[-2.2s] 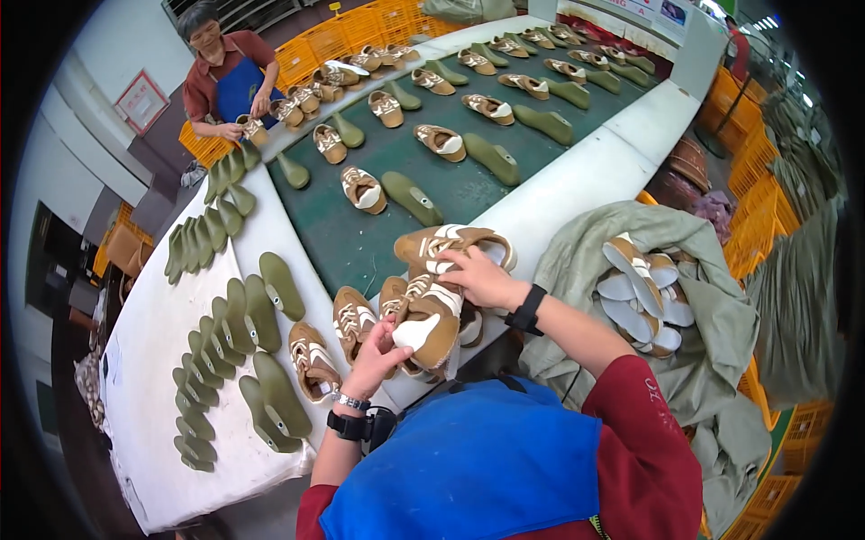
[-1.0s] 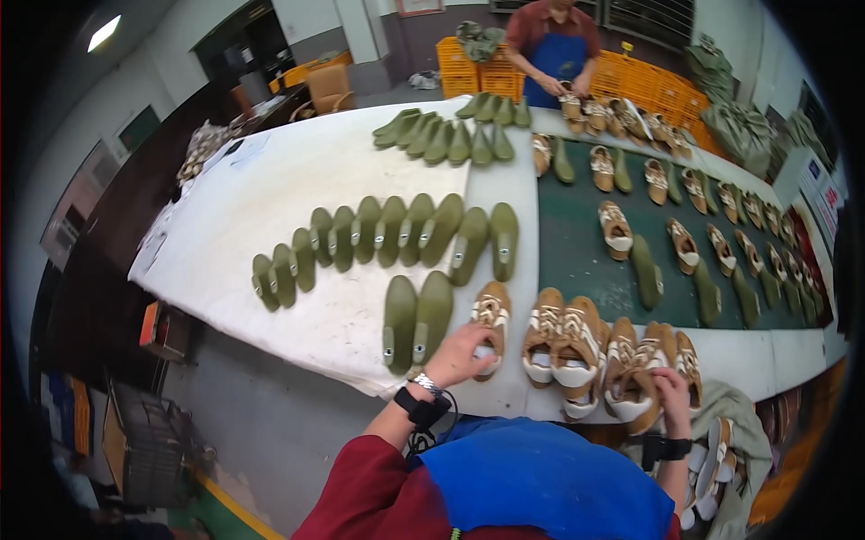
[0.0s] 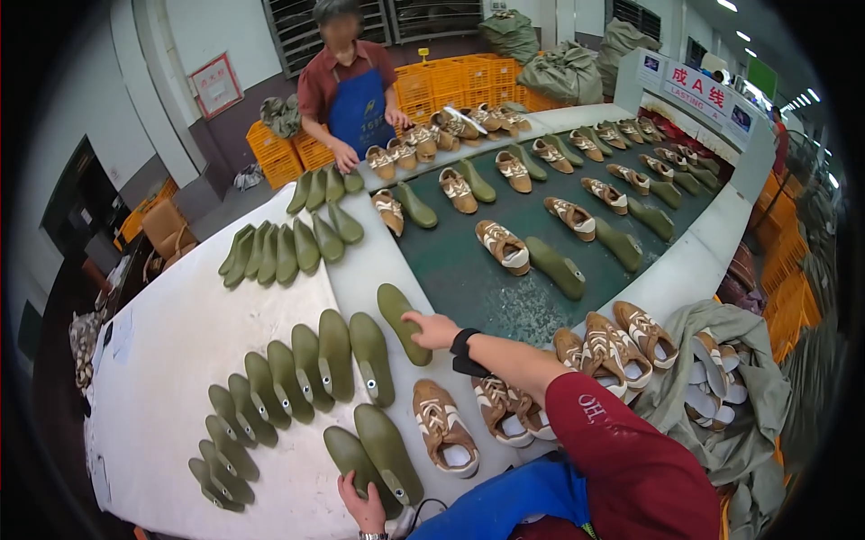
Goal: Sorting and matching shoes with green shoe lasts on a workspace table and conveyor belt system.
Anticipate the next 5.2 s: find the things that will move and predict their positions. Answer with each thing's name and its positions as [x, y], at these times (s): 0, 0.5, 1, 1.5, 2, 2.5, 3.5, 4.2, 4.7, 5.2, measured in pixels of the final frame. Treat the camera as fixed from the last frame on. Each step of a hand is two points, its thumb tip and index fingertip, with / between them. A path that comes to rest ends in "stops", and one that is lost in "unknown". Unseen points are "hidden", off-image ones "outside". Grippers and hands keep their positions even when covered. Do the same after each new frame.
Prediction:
green shoe last: [403, 321] [473, 293] [490, 283] stops
green shoe last: [372, 358] [372, 358] [370, 357] [372, 336] [404, 334] [399, 334] stops
tan and white sneaker: [532, 404] [532, 404] [532, 404] [532, 404] [532, 404] [532, 384] [462, 302] [444, 264] stops
left hand: [373, 489]/[353, 475] [369, 488]/[351, 474] [369, 489]/[350, 476] [369, 487]/[350, 473] [367, 488]/[349, 474] [364, 484]/[346, 470] [365, 442]/[354, 426] [392, 485]/[362, 469] [374, 481]/[345, 470] [403, 468]/[362, 450]
right hand: [416, 335]/[406, 317] [497, 318]/[481, 307] [363, 379]/[368, 348] [383, 371]/[379, 368] [447, 371]/[442, 363] [560, 410]/[550, 394] [475, 302]/[480, 304] [414, 323]/[407, 307] [408, 468]/[383, 445] [405, 357]/[393, 343]

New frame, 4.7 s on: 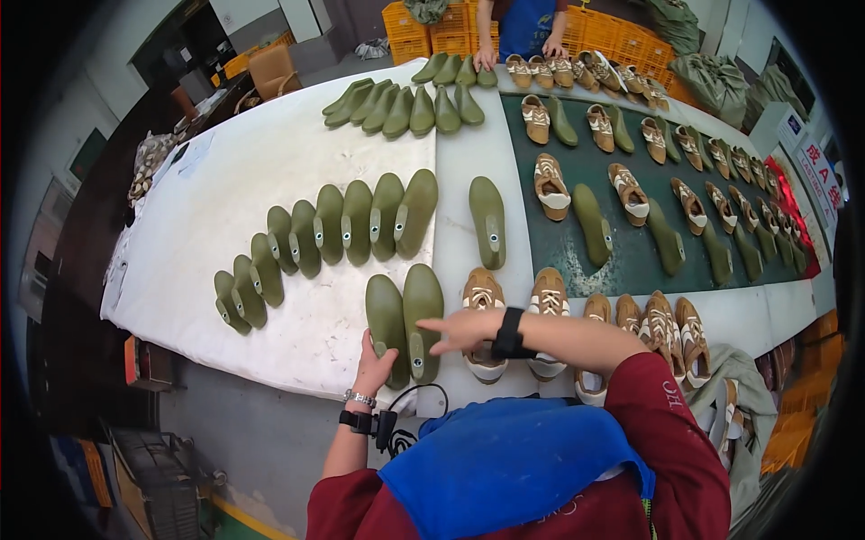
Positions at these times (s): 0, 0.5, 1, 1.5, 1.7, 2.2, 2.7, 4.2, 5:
left hand: [396, 351]/[372, 329] [432, 348]/[403, 314] [454, 359]/[445, 318] [442, 359]/[438, 316] [438, 356]/[434, 313] [445, 354]/[437, 311] [509, 335]/[503, 292] [626, 402]/[643, 377] [399, 383]/[382, 364]
right hand: [439, 349]/[425, 318] [488, 242]/[482, 225] [548, 292]/[545, 280] [801, 352]/[801, 334] [781, 386]/[781, 368] [660, 404]/[680, 376] [683, 461]/[700, 456] [711, 462]/[717, 459] [630, 406]/[626, 389]

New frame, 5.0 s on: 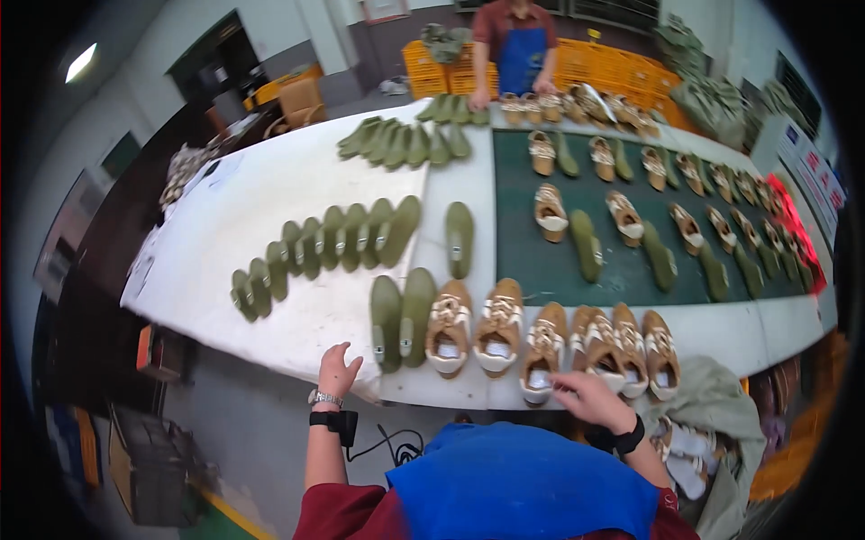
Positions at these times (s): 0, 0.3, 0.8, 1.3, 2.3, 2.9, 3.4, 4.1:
green shoe last: [459, 239] [459, 239] [459, 239] [470, 226] [514, 241] [529, 243] stops
tan and white sneaker: [499, 327] [499, 327] [499, 327] [499, 327] [499, 327] [503, 328] [505, 326] [486, 308]
left hand: [367, 364]/[355, 347] [344, 369]/[333, 357] [311, 337]/[297, 332] [316, 343]/[301, 341] [320, 336]/[302, 336] [312, 342]/[297, 342] [352, 304]/[336, 299] [386, 279]/[374, 270]
right hand: [566, 395]/[562, 378] [508, 393]/[502, 378] [472, 258]/[472, 244] [473, 248]/[473, 239] [511, 271]/[508, 256] [491, 380]/[486, 361] [493, 366]/[494, 367] [480, 338]/[486, 334]

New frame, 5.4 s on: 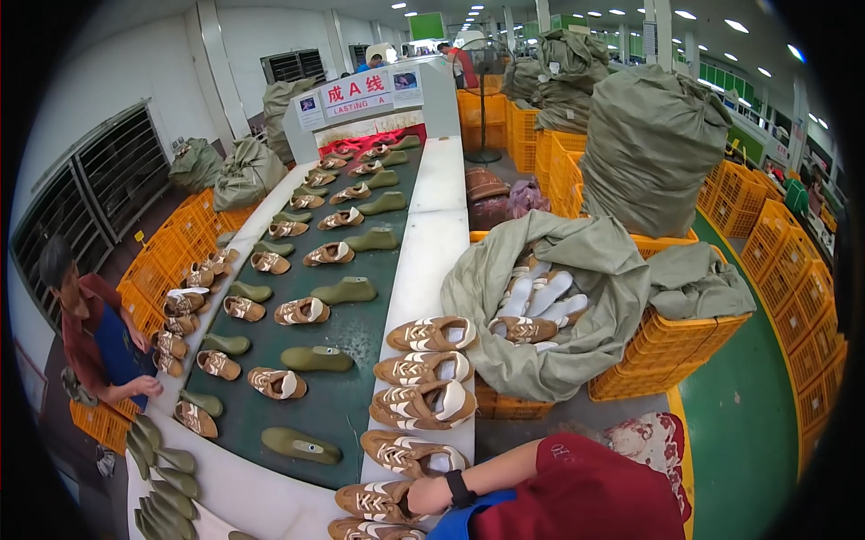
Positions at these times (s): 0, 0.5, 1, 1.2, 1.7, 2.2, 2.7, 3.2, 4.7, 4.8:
green shoe last: outside outside outside outside outside outside outside outside outside [248, 536]
tan and white sneaker: [380, 501] [381, 501] [382, 503] [385, 503] [390, 504] [394, 497] [327, 478] [248, 441] stops
right hand: [433, 510]/[433, 506] [439, 509]/[434, 506] [439, 509]/[433, 506] [440, 509]/[435, 506] [446, 507]/[441, 504] [447, 503]/[442, 499] [358, 474]/[350, 466] [271, 450]/[251, 440] outside outside

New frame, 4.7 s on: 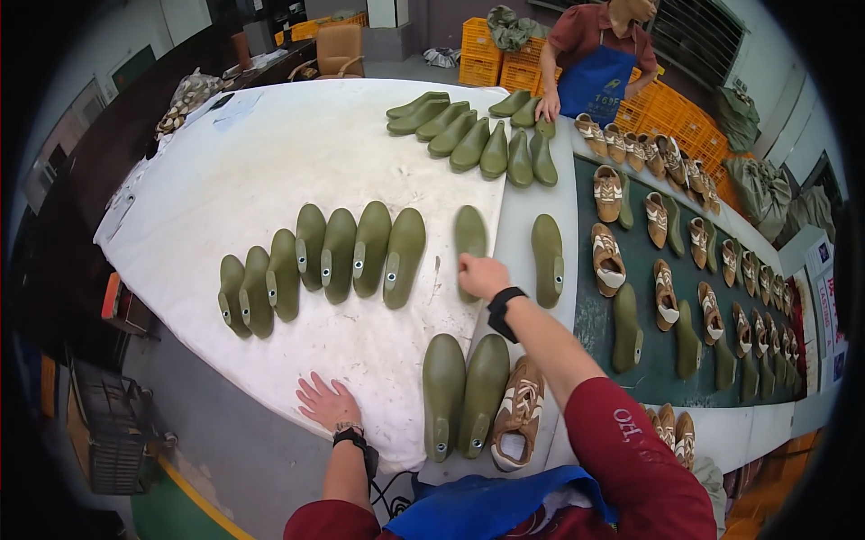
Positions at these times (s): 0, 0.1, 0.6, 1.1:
green shoe last: [470, 250] [501, 248] [519, 253] [519, 253]
green shoe last: [403, 256] [403, 256] [408, 248] [474, 249]
right hand: [466, 273]/[466, 269] [489, 269]/[489, 266] [390, 291]/[389, 282] [482, 291]/[476, 279]

